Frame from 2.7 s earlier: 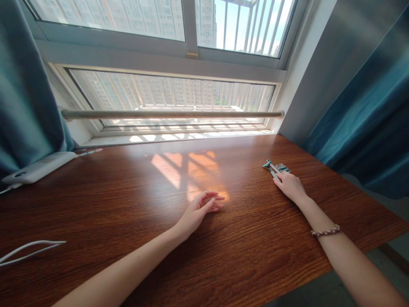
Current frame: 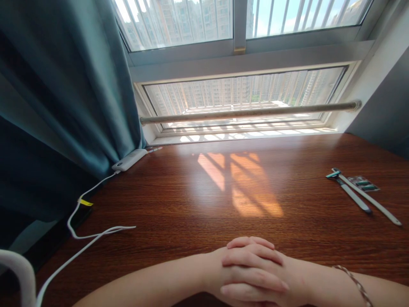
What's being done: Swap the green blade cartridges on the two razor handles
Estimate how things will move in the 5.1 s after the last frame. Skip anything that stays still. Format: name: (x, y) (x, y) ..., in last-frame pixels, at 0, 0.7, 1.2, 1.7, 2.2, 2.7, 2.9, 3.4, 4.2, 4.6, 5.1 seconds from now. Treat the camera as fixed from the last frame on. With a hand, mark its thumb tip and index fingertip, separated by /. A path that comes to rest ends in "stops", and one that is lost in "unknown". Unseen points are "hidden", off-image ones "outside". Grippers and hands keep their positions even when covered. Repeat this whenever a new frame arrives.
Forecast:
left hand: (241, 263)/(245, 241) (271, 257)/(271, 249) (267, 253)/(265, 249) (255, 247)/(262, 252) (263, 277)/(269, 267) (259, 280)/(261, 277) (260, 259)/(264, 266) (263, 275)/(269, 272) (259, 274)/(264, 271) (260, 272)/(264, 269) (267, 261)/(268, 257)
right hand: (247, 306)/(225, 295) (248, 305)/(225, 289) stops

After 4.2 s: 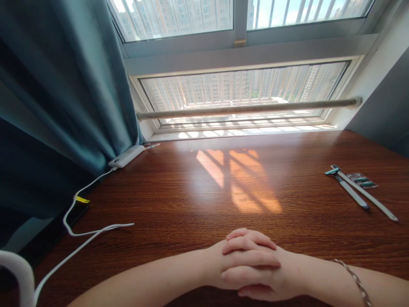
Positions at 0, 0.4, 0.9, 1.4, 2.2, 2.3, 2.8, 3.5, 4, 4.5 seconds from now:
left hand: (258, 269)/(263, 266) (259, 267)/(262, 264) (266, 256)/(267, 253) (266, 260)/(264, 254) (267, 262)/(267, 258) (269, 255)/(267, 247) (252, 277)/(253, 267) (255, 279)/(256, 269) (255, 259)/(255, 257) (255, 278)/(256, 267)

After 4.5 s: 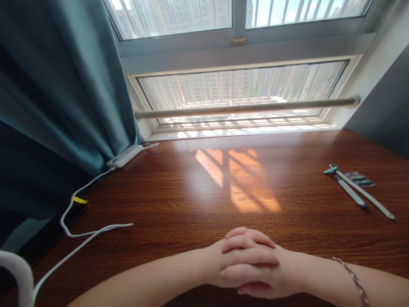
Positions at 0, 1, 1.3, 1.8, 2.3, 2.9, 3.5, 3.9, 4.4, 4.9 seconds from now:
left hand: (254, 277)/(254, 266) (253, 268)/(253, 256) (258, 275)/(261, 259) (266, 282)/(269, 260) (254, 269)/(259, 259) (261, 262)/(264, 250) (255, 278)/(256, 261) (260, 282)/(262, 263) (264, 279)/(267, 260) (258, 258)/(253, 244)

